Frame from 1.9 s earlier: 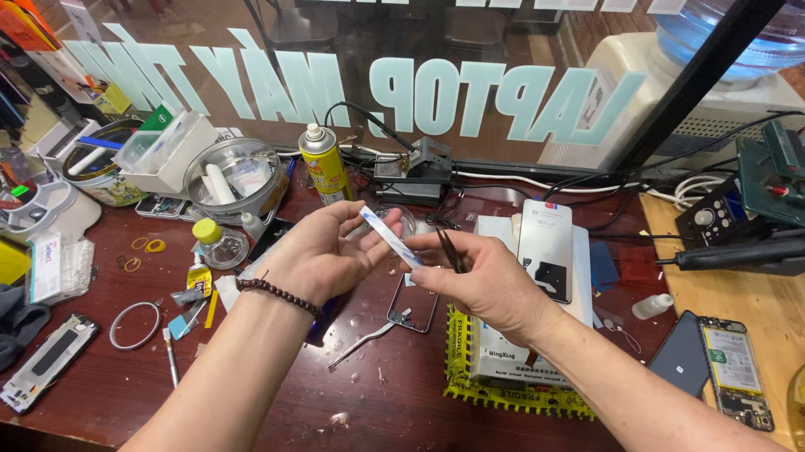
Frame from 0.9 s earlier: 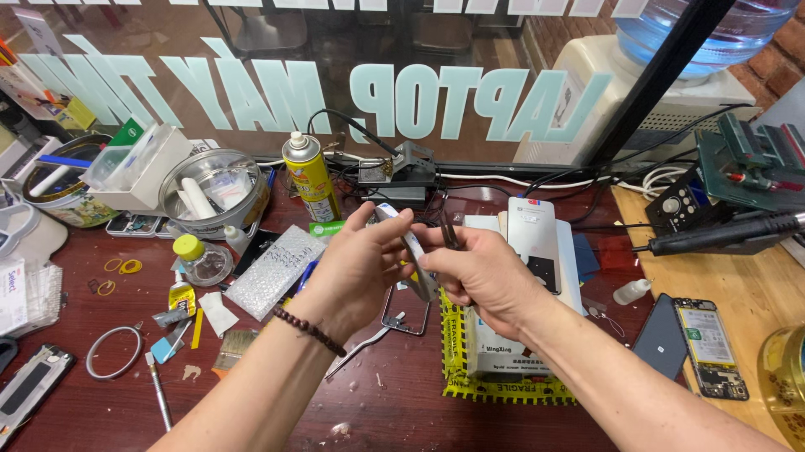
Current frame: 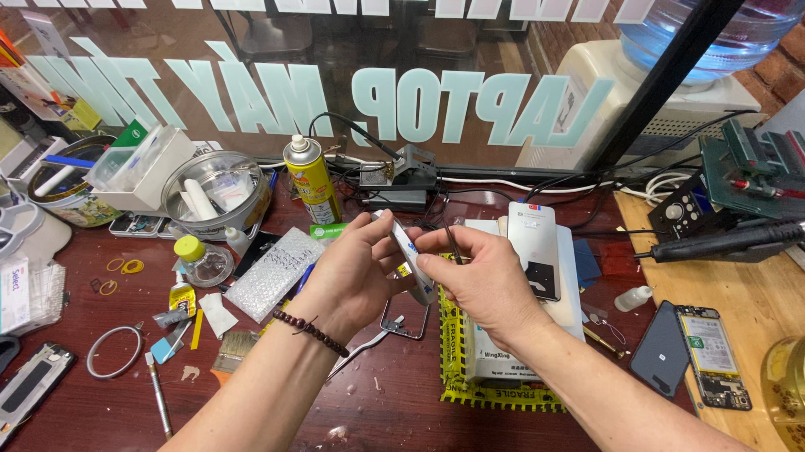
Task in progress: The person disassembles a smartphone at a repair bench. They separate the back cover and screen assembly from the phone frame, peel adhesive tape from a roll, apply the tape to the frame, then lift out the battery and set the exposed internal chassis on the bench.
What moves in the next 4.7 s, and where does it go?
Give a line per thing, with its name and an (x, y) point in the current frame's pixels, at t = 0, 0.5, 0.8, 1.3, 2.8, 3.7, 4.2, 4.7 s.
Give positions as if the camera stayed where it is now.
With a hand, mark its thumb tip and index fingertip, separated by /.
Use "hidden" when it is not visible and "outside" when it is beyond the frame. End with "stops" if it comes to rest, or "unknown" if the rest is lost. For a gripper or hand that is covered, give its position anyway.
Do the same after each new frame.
gray double-sided tape roll: (410, 257) (418, 277) (410, 281) (397, 313) (365, 330) (175, 293) (132, 283) (132, 283)
black thread snips: (455, 246) (439, 261) (457, 238) (459, 229) (408, 277) (384, 235) (369, 208) (420, 216)
left hand: (385, 211)/(389, 214) (394, 228)/(389, 221) (396, 245)/(408, 219) (410, 259)/(415, 266) (368, 269)/(368, 273) (175, 270)/(171, 268) (314, 242)/(320, 229) (377, 236)/(376, 244)
right hand: (418, 261)/(414, 250) (422, 262)/(430, 254) (432, 233)/(441, 231) (434, 230)/(425, 231) (401, 290)/(396, 275) (349, 277)/(355, 266) (348, 233)/(354, 232) (393, 244)/(392, 232)

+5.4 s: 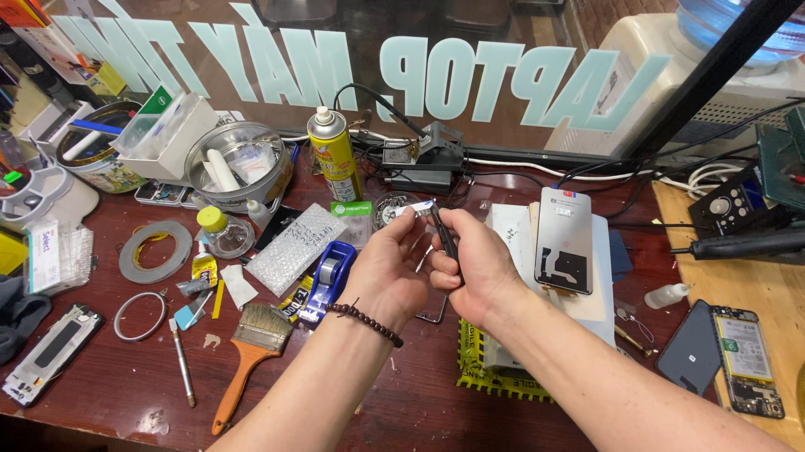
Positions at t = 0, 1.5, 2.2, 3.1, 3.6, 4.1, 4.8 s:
black thread snips: (444, 235) (539, 248) (477, 273) (464, 262) (453, 236) (471, 242) (482, 271)
small strip of adhesive tape with white backing: (416, 207) (462, 251) (430, 238) (424, 240) (421, 244) (434, 245) (437, 234)
left hand: (406, 210)/(416, 224) (452, 248)/(460, 255) (417, 245)/(425, 247) (417, 249)/(426, 250) (415, 250)/(423, 254) (430, 255)/(432, 255) (429, 235)/(432, 243)
right hand: (446, 213)/(437, 227) (500, 258)/(493, 262) (475, 258)/(458, 266) (461, 241)/(457, 251) (430, 251)/(431, 252) (442, 251)/(441, 255) (478, 253)/(469, 262)

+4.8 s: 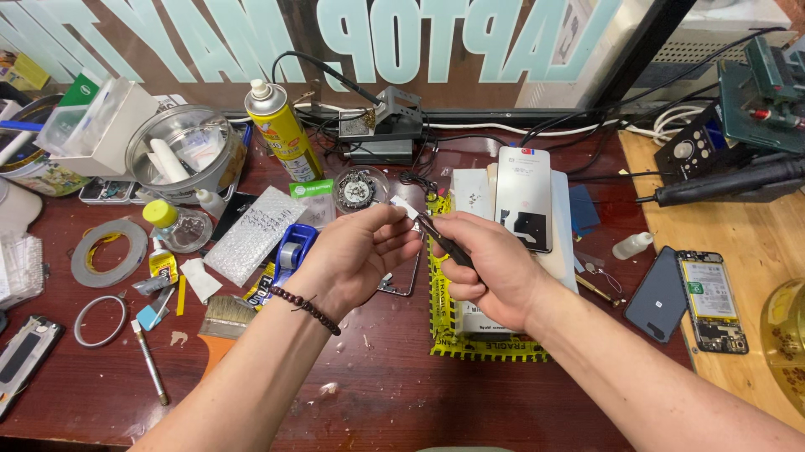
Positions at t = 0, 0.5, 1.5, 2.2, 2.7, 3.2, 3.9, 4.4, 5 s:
black thread snips: (443, 241) (442, 242) (447, 242) (422, 243) (387, 238) (362, 248) stops
small strip of adhesive tape with white backing: (404, 207) (409, 212) (420, 215) (398, 219) (370, 224) (354, 208) (322, 167) (424, 175) (496, 174)
left hand: (395, 209)/(400, 217) (399, 211)/(406, 218) (411, 218)/(420, 224) (389, 221)/(400, 225) (358, 227)/(368, 230) (346, 215)/(351, 216) (315, 172)/(322, 178) (418, 178)/(420, 186) (487, 182)/(484, 189)
right hand: (445, 222)/(437, 233) (438, 221)/(430, 226) (439, 220)/(432, 226) (415, 221)/(413, 229) (388, 222)/(389, 226) (378, 211)/(377, 220) (393, 202)/(402, 208) (594, 172)/(596, 178) (515, 177)/(513, 184)

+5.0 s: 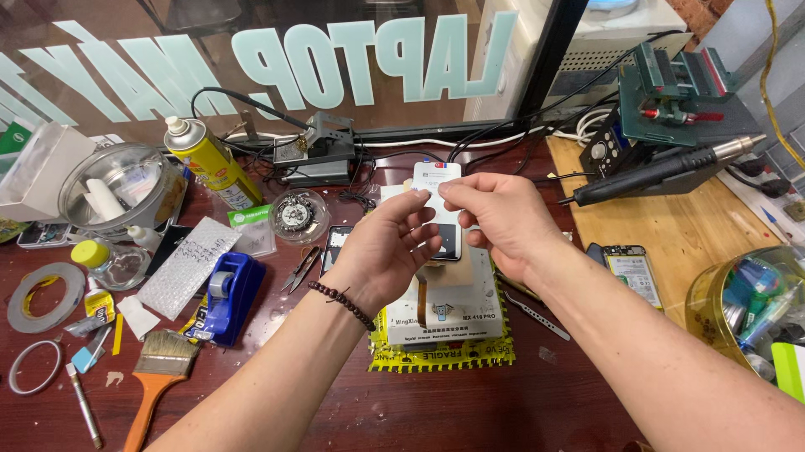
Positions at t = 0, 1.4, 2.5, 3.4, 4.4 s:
small strip of adhesive tape with white backing: (428, 187) (441, 264) (448, 264) (435, 261) (301, 215)
left hand: (420, 195)/(420, 202) (432, 272)/(422, 272) (435, 264)/(421, 273) (419, 248)/(421, 252) (297, 218)/(303, 221)
right hand: (444, 188)/(445, 195) (457, 261)/(462, 269) (460, 260)/(464, 270) (447, 227)/(447, 232) (318, 219)/(320, 220)

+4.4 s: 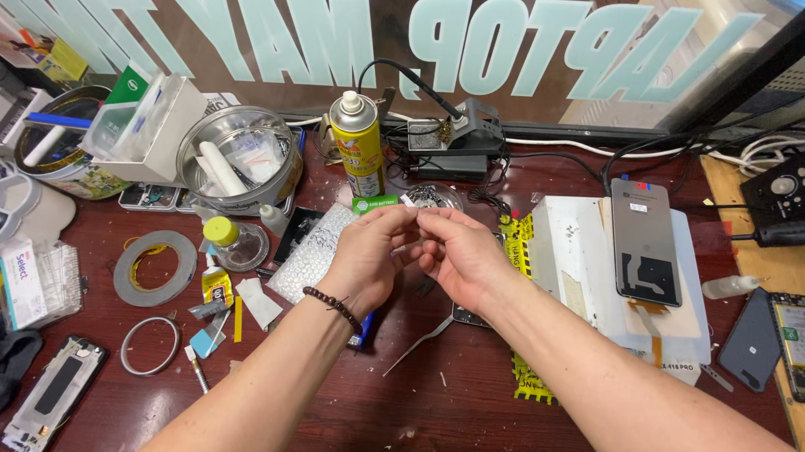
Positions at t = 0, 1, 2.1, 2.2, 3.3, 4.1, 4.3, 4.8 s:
black thread snips: hidden (443, 233) (451, 250) (450, 263) (405, 307) stops
small strip of adhesive tape with white backing: (410, 206) (403, 239) (413, 255) (414, 254) (614, 276) (594, 290) stops
left hand: (409, 210)/(412, 213) (396, 240)/(400, 243) (406, 245)/(410, 252) (406, 249)/(409, 254) (560, 268)/(551, 269) (560, 286)/(550, 284) stops
right hand: (428, 214)/(427, 213) (448, 253)/(441, 250) (440, 245)/(431, 247) (434, 254)/(430, 254) (621, 272)/(624, 281) (593, 284)/(592, 289) (593, 285)/(592, 289) (594, 290)/(594, 294)

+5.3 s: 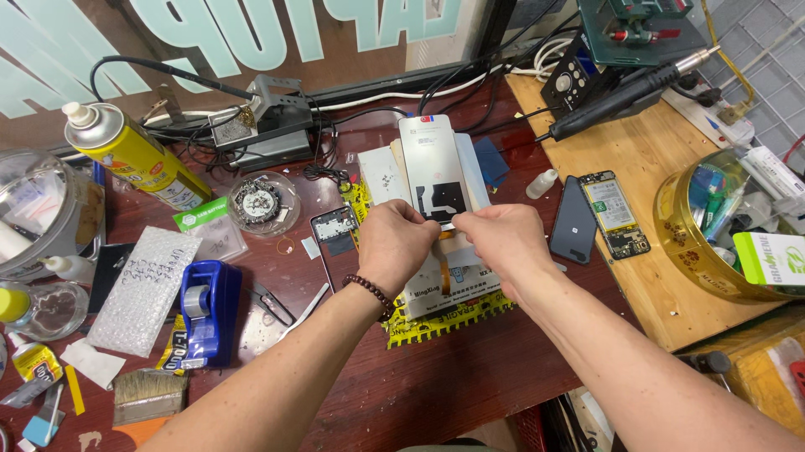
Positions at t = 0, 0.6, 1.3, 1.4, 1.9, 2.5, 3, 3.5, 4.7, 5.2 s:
curved metal tweezers with perforated handle: (558, 266) (558, 266) (558, 266) (558, 266) (558, 266) (558, 266) (548, 196) (481, 228) (474, 229) (468, 228)
left hand: (433, 226)/(421, 231) (432, 230)/(420, 234) (424, 228)/(414, 233) (411, 222)/(403, 228) (393, 225)/(383, 229) (392, 222)/(393, 229) (411, 230)/(418, 235) (418, 240)/(427, 235) (426, 240)/(432, 235) (426, 239)/(433, 236)
right hand: (458, 221)/(461, 230) (461, 221)/(467, 227) (454, 227)/(462, 230) (455, 227)/(464, 230) (437, 226)/(454, 232) (506, 254)/(504, 240) (526, 206)/(520, 193) (450, 233)/(434, 221) stops

